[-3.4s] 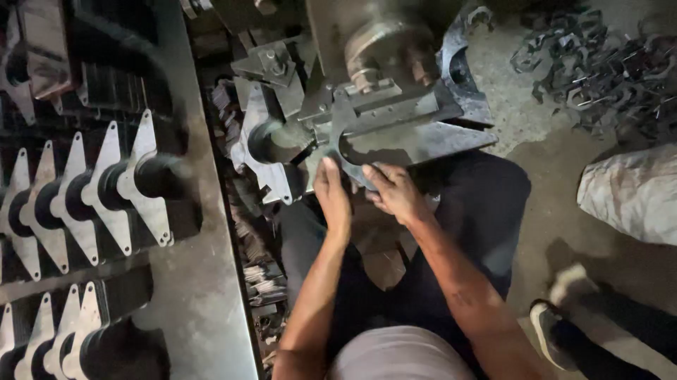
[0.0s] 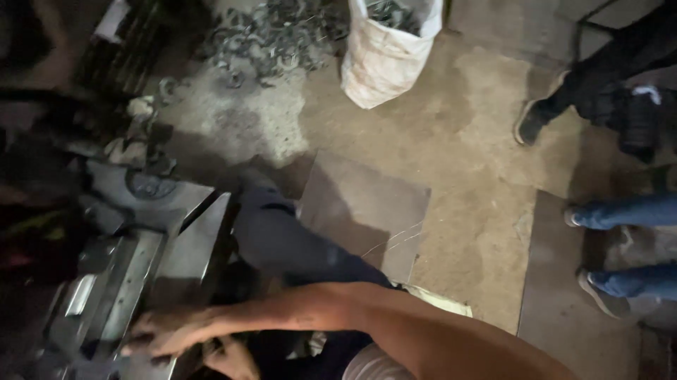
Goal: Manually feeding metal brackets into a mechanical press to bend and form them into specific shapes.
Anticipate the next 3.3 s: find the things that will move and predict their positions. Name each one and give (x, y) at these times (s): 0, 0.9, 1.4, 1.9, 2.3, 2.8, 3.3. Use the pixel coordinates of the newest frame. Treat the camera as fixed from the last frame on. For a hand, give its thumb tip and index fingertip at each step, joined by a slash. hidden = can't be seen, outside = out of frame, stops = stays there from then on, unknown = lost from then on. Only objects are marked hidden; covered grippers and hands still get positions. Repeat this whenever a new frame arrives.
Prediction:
curved steel bracket: (129, 346) (126, 304) (124, 278) (142, 308) (156, 332) (154, 321) (152, 324)
right hand: (123, 353)/(141, 348) (112, 306)/(90, 309) (118, 274)/(116, 265) (135, 341)/(108, 340) (167, 335)/(143, 332) (157, 319)/(148, 321) (165, 318)/(142, 325)

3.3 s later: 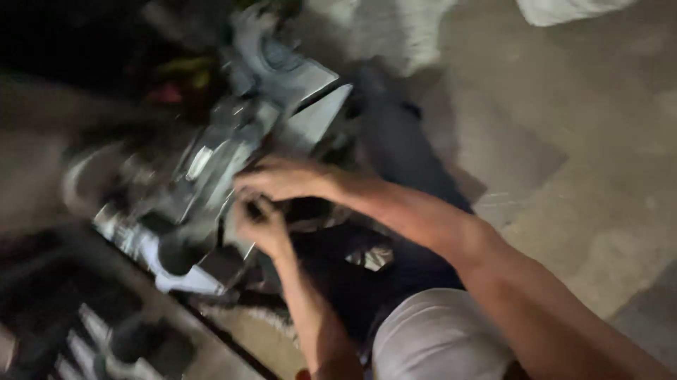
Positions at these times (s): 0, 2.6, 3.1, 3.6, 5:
curved steel bracket: (243, 193) (220, 191) (219, 192) (228, 192) (239, 189)
right hand: (255, 193)/(237, 191) (234, 191)/(212, 189) (232, 193)/(212, 190) (246, 191)/(221, 185) (254, 188)/(232, 186)

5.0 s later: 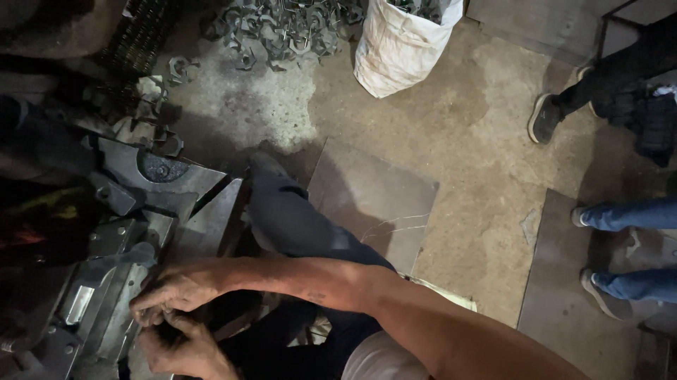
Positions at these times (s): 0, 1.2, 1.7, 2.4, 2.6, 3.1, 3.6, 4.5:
curved steel bracket: (141, 320) (148, 317) (150, 310) (121, 281) (112, 304) (116, 305) (118, 304) (130, 291)
left hand: (166, 305)/(160, 314) (172, 303)/(167, 310) (182, 306)/(173, 311) (126, 320)/(98, 321) (145, 323)/(108, 340) (142, 332)/(129, 341) (137, 336)/(126, 342) outside
right hand: (159, 311)/(131, 320) (163, 307)/(134, 313) (154, 311)/(122, 314) (162, 273)/(152, 253) (166, 279)/(152, 260) (160, 267)/(145, 260) (158, 270)/(145, 259) (145, 274)/(143, 257)

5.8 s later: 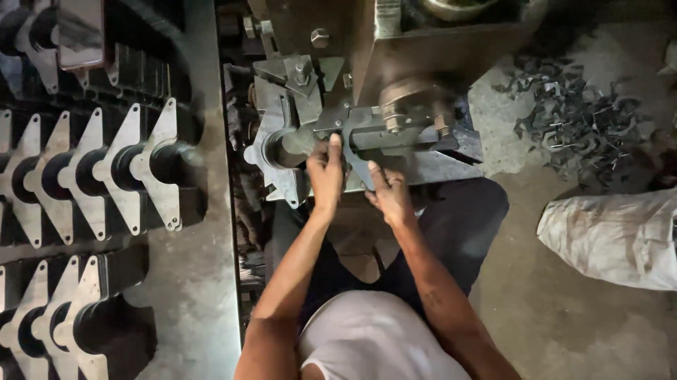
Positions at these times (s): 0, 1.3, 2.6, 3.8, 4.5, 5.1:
curved steel bracket: (347, 142) (369, 167) (411, 159) (408, 119) (401, 119) (409, 127)
left hand: (333, 139)/(341, 155) (324, 145)/(310, 125) (355, 170)/(358, 165) (345, 146)/(339, 133) (338, 140)/(337, 138) (334, 149)/(320, 138)
right hand: (371, 163)/(367, 180) (366, 156)/(354, 156) (382, 162)/(376, 154) (393, 156)/(408, 138) (398, 133)/(408, 124) (383, 136)/(391, 130)

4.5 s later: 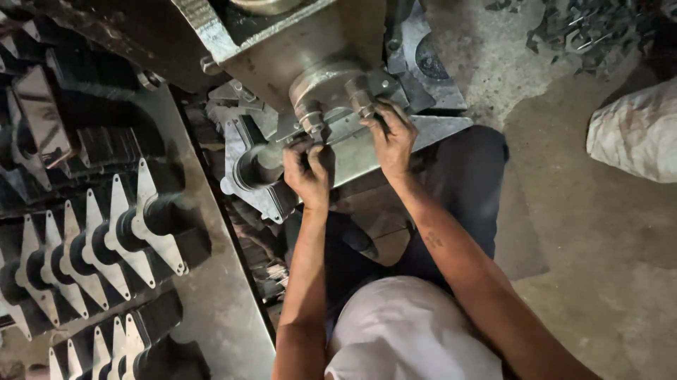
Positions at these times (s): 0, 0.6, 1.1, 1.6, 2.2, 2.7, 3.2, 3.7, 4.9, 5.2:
curved steel bracket: (336, 121) (346, 115) (449, 48) hidden hidden hidden hidden hidden hidden hidden
curved steel bracket: (232, 177) (232, 177) (272, 160) (309, 145) (281, 150) (304, 135) (327, 119) (315, 147) (334, 140) (339, 132)
left hand: (313, 147)/(311, 147) (311, 160)/(294, 154) unknown
right hand: (367, 118)/(372, 106) (361, 122)/(368, 112) (434, 67)/(426, 71) (321, 170)/(324, 174) (327, 157)/(326, 172) (321, 146)/(319, 161) (340, 114)/(316, 128) (328, 142)/(318, 144) (347, 134)/(338, 130) (356, 134)/(340, 128)

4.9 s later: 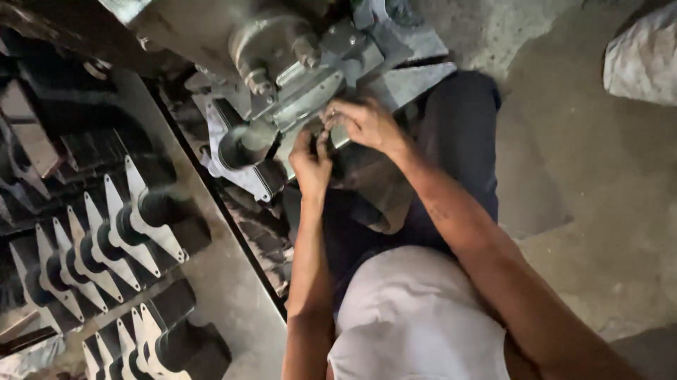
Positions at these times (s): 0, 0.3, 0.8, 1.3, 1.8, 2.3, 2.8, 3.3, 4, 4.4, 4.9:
curved steel bracket: (324, 125) (327, 118) (339, 119) (347, 65) (301, 93) (316, 90) (311, 97) (411, 5) hidden hidden hidden
curved steel bracket: (217, 160) (217, 160) (217, 160) (217, 160) (217, 160) (217, 160) (217, 160) (221, 182) (270, 115) (270, 119) (293, 112)
left hand: (322, 132)/(318, 127) (327, 129)/(323, 129) (339, 128)/(334, 120) (321, 93)/(328, 67) (296, 134)/(285, 129) (293, 125)/(285, 126) (287, 135)/(277, 134) (218, 186)/(216, 196) (276, 135)/(294, 146) (291, 145)/(293, 144) (290, 123)/(274, 108)
right hand: (339, 114)/(328, 111) (348, 112)/(330, 109) (349, 124)/(331, 107) (357, 95)/(364, 75) (354, 100)/(346, 80) (346, 85)/(343, 76) (336, 90)/(339, 75) (412, 12)/(419, 13) (310, 123)/(315, 139) (302, 122)/(307, 135) (325, 100)/(318, 100)

